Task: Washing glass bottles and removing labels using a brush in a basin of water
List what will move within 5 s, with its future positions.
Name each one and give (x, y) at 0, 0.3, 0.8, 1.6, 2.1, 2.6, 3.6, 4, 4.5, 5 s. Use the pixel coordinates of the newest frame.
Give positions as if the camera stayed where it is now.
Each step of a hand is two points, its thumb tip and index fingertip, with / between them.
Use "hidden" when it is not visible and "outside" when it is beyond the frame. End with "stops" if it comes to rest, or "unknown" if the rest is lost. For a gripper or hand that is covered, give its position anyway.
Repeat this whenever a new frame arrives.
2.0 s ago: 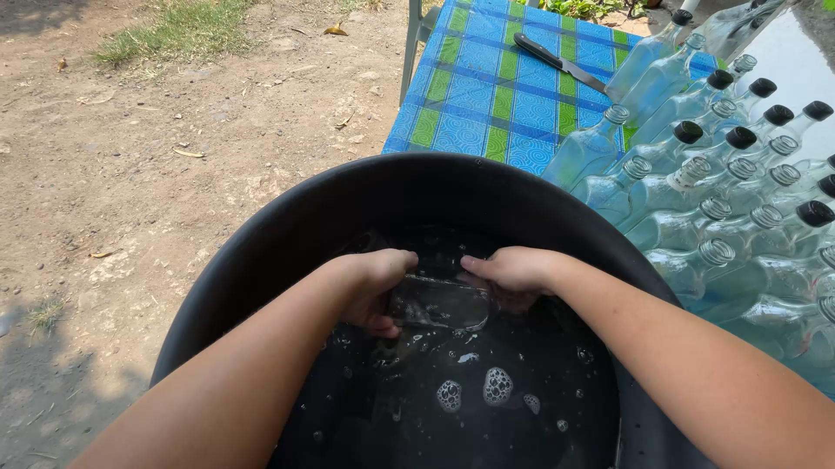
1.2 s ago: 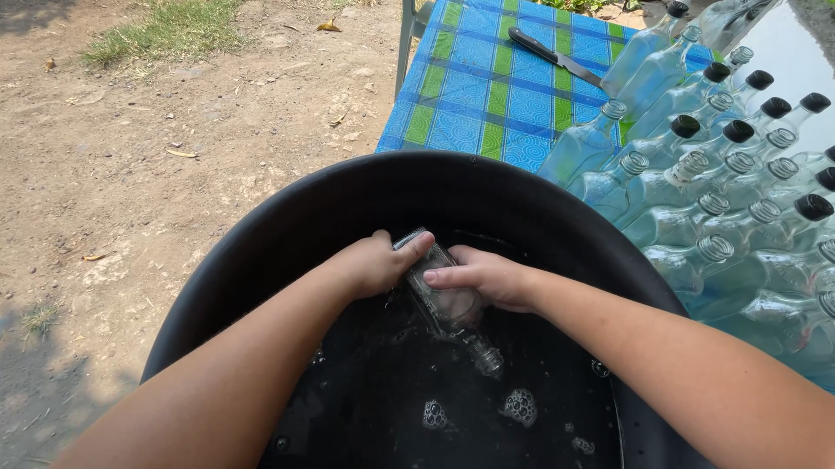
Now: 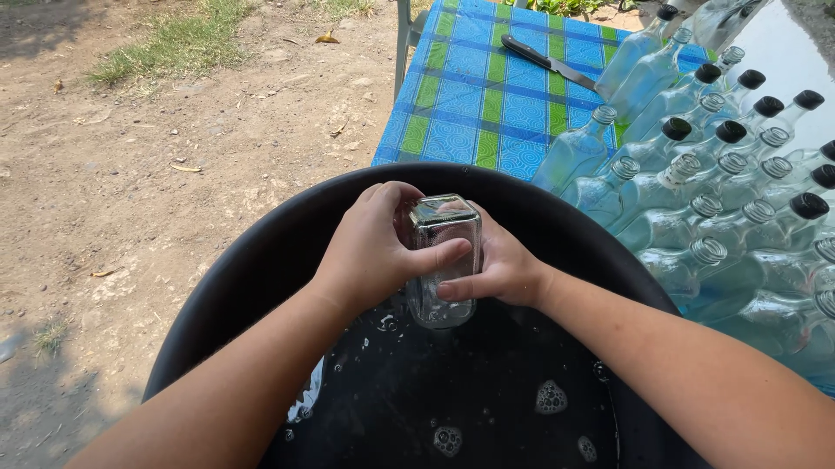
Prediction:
clear square glass bottle: (442, 261) (451, 246) (457, 247) (458, 250) (457, 250) (457, 253) (453, 256) (448, 250) (454, 219) (450, 228)
left hand: (463, 254)/(421, 207) (481, 256)/(434, 186) (485, 265)/(442, 185) (480, 269)/(440, 193) (481, 272)/(441, 195) (480, 275)/(439, 201) (472, 288)/(438, 210) (456, 301)/(412, 246) (468, 257)/(421, 216) (466, 260)/(421, 223)
right hand: (435, 304)/(432, 217) (432, 303)/(433, 209) (453, 309)/(452, 209) (456, 312)/(451, 210) (458, 312)/(452, 215) (456, 313)/(448, 221) (453, 302)/(439, 214) (448, 304)/(437, 233) (472, 278)/(458, 184) (469, 274)/(443, 208)

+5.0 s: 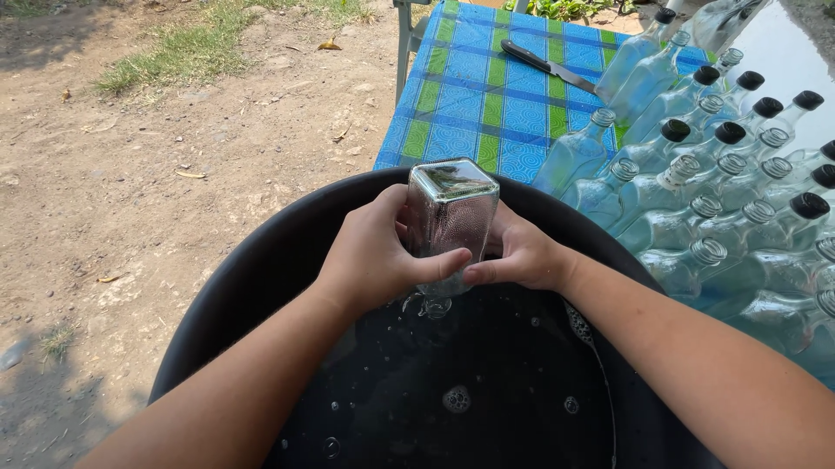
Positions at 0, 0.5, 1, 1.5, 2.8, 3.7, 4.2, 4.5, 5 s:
clear square glass bottle: (450, 231) (450, 236) (448, 240) (442, 257) (447, 303) (451, 330) (452, 329) (450, 322) (457, 337)
left hand: (466, 262)/(420, 226) (468, 267)/(420, 233) (469, 268)/(417, 237) (462, 261)/(416, 253) (448, 250)/(419, 287) (469, 285)/(425, 271) (452, 275)/(431, 287) (439, 278)/(415, 282) (455, 296)/(420, 296)
right hand: (469, 276)/(442, 210) (467, 280)/(439, 218) (467, 276)/(444, 217) (456, 276)/(436, 237) (441, 280)/(450, 291) (451, 307)/(454, 279) (456, 266)/(458, 273) (458, 256)/(473, 272) (453, 286)/(472, 290)

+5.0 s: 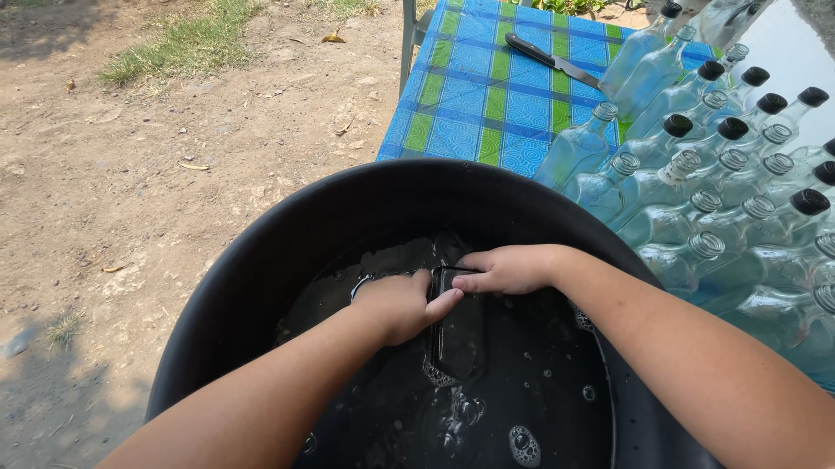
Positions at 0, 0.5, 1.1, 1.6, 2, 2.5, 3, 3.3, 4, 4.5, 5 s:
clear square glass bottle: (457, 332) (444, 359) (388, 425) (442, 319) (484, 326) (494, 307) (498, 290) (485, 274) (447, 269) (415, 278) (416, 280)
left hand: (455, 291)/(420, 291) (428, 341)/(401, 313) (397, 330)/(381, 308) (407, 325)/(395, 307) (410, 369)/(403, 331) (435, 391)/(422, 332) (471, 361)/(447, 288) (461, 332)/(437, 259) (484, 329)/(440, 225) (454, 273)/(412, 232) (465, 288)/(419, 235)
right hand: (452, 281)/(472, 286) (494, 399)/(398, 296) outside/(387, 394) (429, 309)/(485, 241) (469, 315)/(497, 263) (479, 279)/(531, 225) (594, 223)/(546, 218) (598, 209)/(587, 223) (453, 306)/(454, 318) (419, 325)/(412, 363) (424, 328)/(412, 355)

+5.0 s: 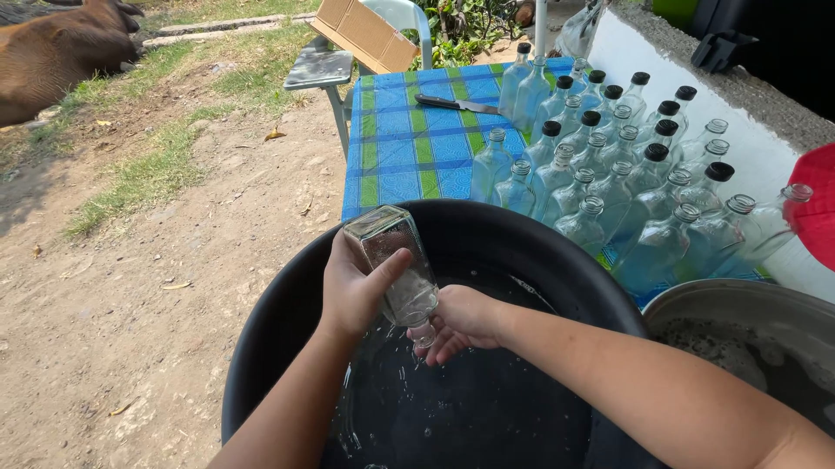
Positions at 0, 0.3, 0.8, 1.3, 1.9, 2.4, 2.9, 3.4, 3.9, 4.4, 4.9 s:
clear square glass bottle: (397, 271) (400, 272) (401, 273) (404, 271) (403, 271) (402, 273) (402, 272) (402, 271) (402, 273) (383, 278) (401, 299)
left hand: (423, 255)/(387, 237) (433, 265)/(392, 236) (437, 271)/(394, 235) (436, 270)/(395, 232) (439, 267)/(396, 235) (432, 266)/(394, 236) (437, 268)/(398, 236) (432, 268)/(395, 234) (430, 264)/(393, 237) (358, 229)/(348, 246) (392, 262)/(362, 282)
right hand: (416, 309)/(415, 333) (414, 305)/(413, 328) (413, 304)/(413, 326) (416, 298)/(417, 316) (417, 297)/(420, 317) (415, 301)/(421, 321) (416, 301)/(422, 320) (418, 298)/(422, 320) (419, 299)/(423, 322) (424, 319)/(421, 327) (420, 352)/(436, 351)

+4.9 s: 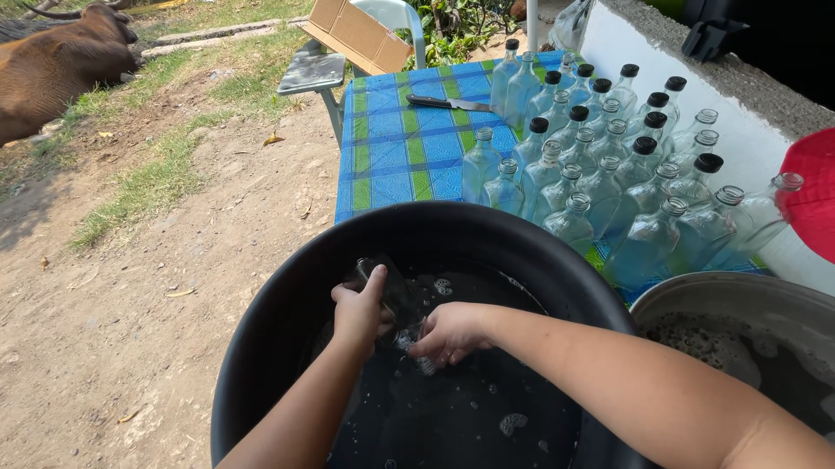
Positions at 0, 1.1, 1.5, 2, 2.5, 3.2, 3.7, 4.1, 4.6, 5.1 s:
clear square glass bottle: (390, 302) (436, 357) (454, 374) (454, 398) (435, 327) (441, 320) (421, 301) (415, 297) (422, 300) (426, 275)
left hand: (381, 266)/(352, 286) (434, 314)/(410, 290) (442, 318)/(450, 327) (408, 340)/(406, 329) (405, 360)/(400, 308) (448, 332)/(458, 333) (429, 329)/(402, 279) (426, 301)/(403, 282) (398, 320)/(379, 302) (422, 352)/(404, 291)
right hand: (409, 354)/(426, 354) (442, 312)/(452, 300) (433, 308)/(452, 317) (410, 369)/(420, 352) (419, 290)/(432, 293) (420, 273)/(441, 278) (426, 251)/(419, 273) (410, 337)/(409, 279) (414, 316)/(423, 274) (415, 265)/(431, 247)

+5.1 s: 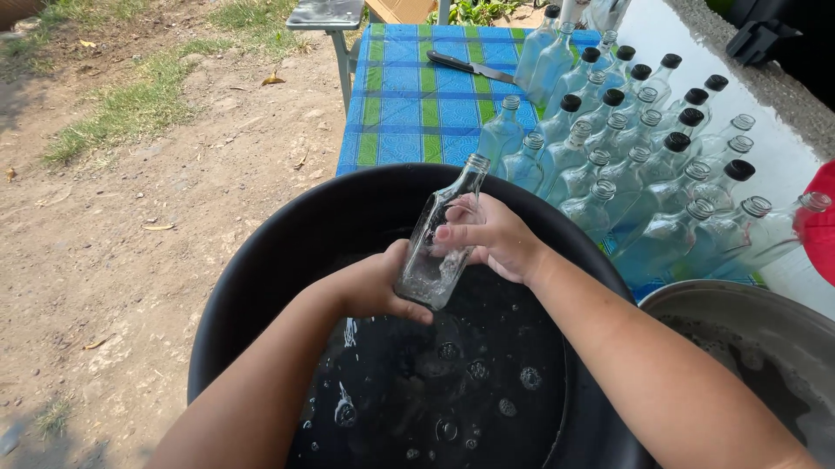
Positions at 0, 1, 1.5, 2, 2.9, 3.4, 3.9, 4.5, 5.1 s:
clear square glass bottle: (440, 242) (428, 277) (440, 244) (427, 253) (421, 256) (423, 258) (421, 257) stops
left hand: (427, 321)/(411, 256) (426, 289)/(409, 248) (444, 299)/(430, 202) (434, 279)/(421, 215) (432, 278)/(416, 216) (432, 280)/(416, 218) (432, 280)/(417, 218) (431, 281)/(415, 217) (436, 285)/(416, 213)
right hand: (432, 230)/(449, 214) (459, 197)/(465, 226) (453, 218)/(451, 235) (407, 287)/(406, 292) (407, 278)/(405, 282) (410, 280)/(407, 281) (412, 278)/(411, 285) (412, 277)/(411, 284) (418, 259)/(410, 272)

